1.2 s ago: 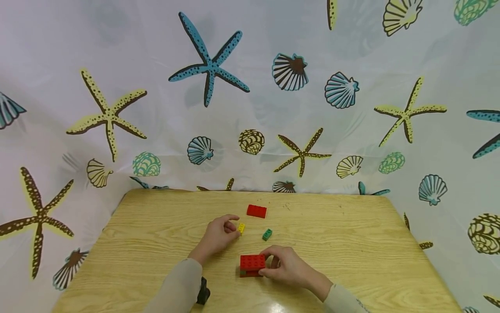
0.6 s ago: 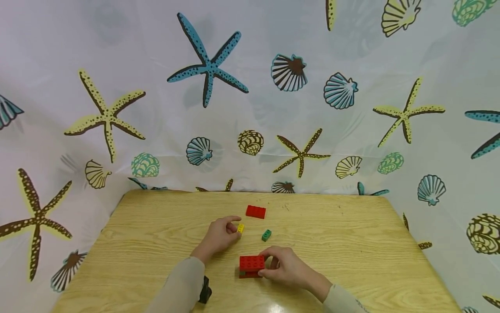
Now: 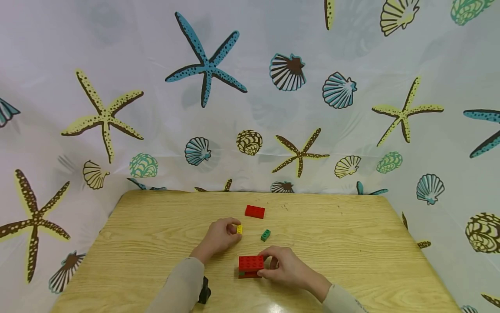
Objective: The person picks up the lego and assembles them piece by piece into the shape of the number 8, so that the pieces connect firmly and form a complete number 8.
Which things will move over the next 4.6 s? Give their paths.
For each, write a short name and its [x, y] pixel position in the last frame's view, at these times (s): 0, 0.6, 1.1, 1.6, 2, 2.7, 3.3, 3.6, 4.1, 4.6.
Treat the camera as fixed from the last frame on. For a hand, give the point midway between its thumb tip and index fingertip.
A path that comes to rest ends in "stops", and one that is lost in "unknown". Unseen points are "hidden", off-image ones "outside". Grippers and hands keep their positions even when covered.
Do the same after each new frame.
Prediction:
small yellow lego brick: [239, 230] [239, 231] [240, 232] [241, 238] [241, 244] [245, 253] [244, 257] stops
left hand: [230, 223] [230, 224] [230, 226] [231, 231] [233, 237] [235, 244] [234, 248] stops

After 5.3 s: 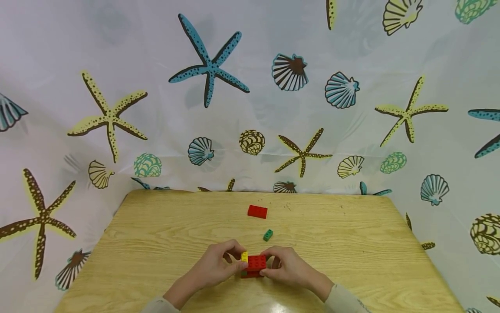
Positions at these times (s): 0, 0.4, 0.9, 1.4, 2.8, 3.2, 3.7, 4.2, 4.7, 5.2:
right hand: [246, 254] [246, 254] [246, 254] [246, 254] [255, 235] [255, 228] stops

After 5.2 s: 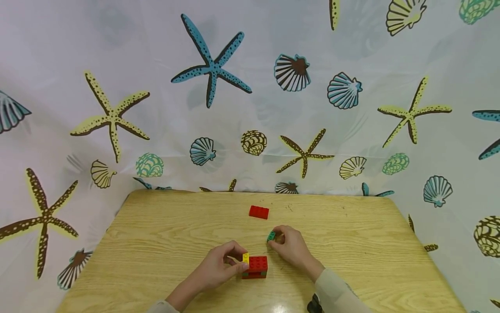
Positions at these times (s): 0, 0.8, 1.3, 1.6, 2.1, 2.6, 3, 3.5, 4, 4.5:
small green lego brick: [271, 237] [272, 241] [271, 246] [269, 248] [268, 251] [265, 256] stops
right hand: [256, 229] [257, 233] [256, 236] [254, 239] [253, 242] [250, 247] stops

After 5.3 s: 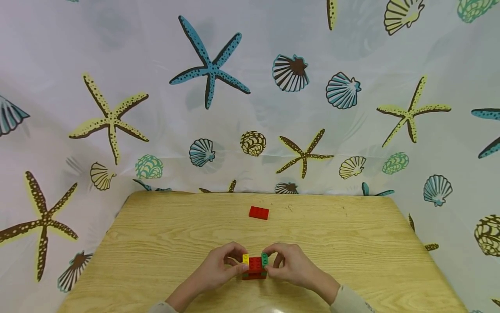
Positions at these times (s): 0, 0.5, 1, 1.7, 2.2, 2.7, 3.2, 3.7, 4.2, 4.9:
left hand: [236, 249] [236, 249] [236, 249] [236, 247] [232, 229] [234, 218] [238, 211] [240, 206] [242, 203] [244, 207]

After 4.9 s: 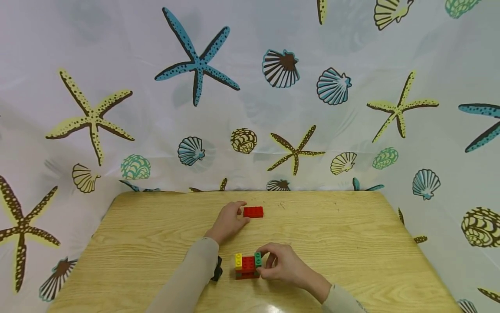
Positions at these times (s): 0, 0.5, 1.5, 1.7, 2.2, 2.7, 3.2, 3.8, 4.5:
flat red lego plate: [253, 212] [253, 214] [248, 219] [248, 222] [249, 231] [248, 243] [249, 253] stops
left hand: [236, 206] [235, 209] [230, 213] [230, 216] [230, 224] [230, 235] [230, 243] stops

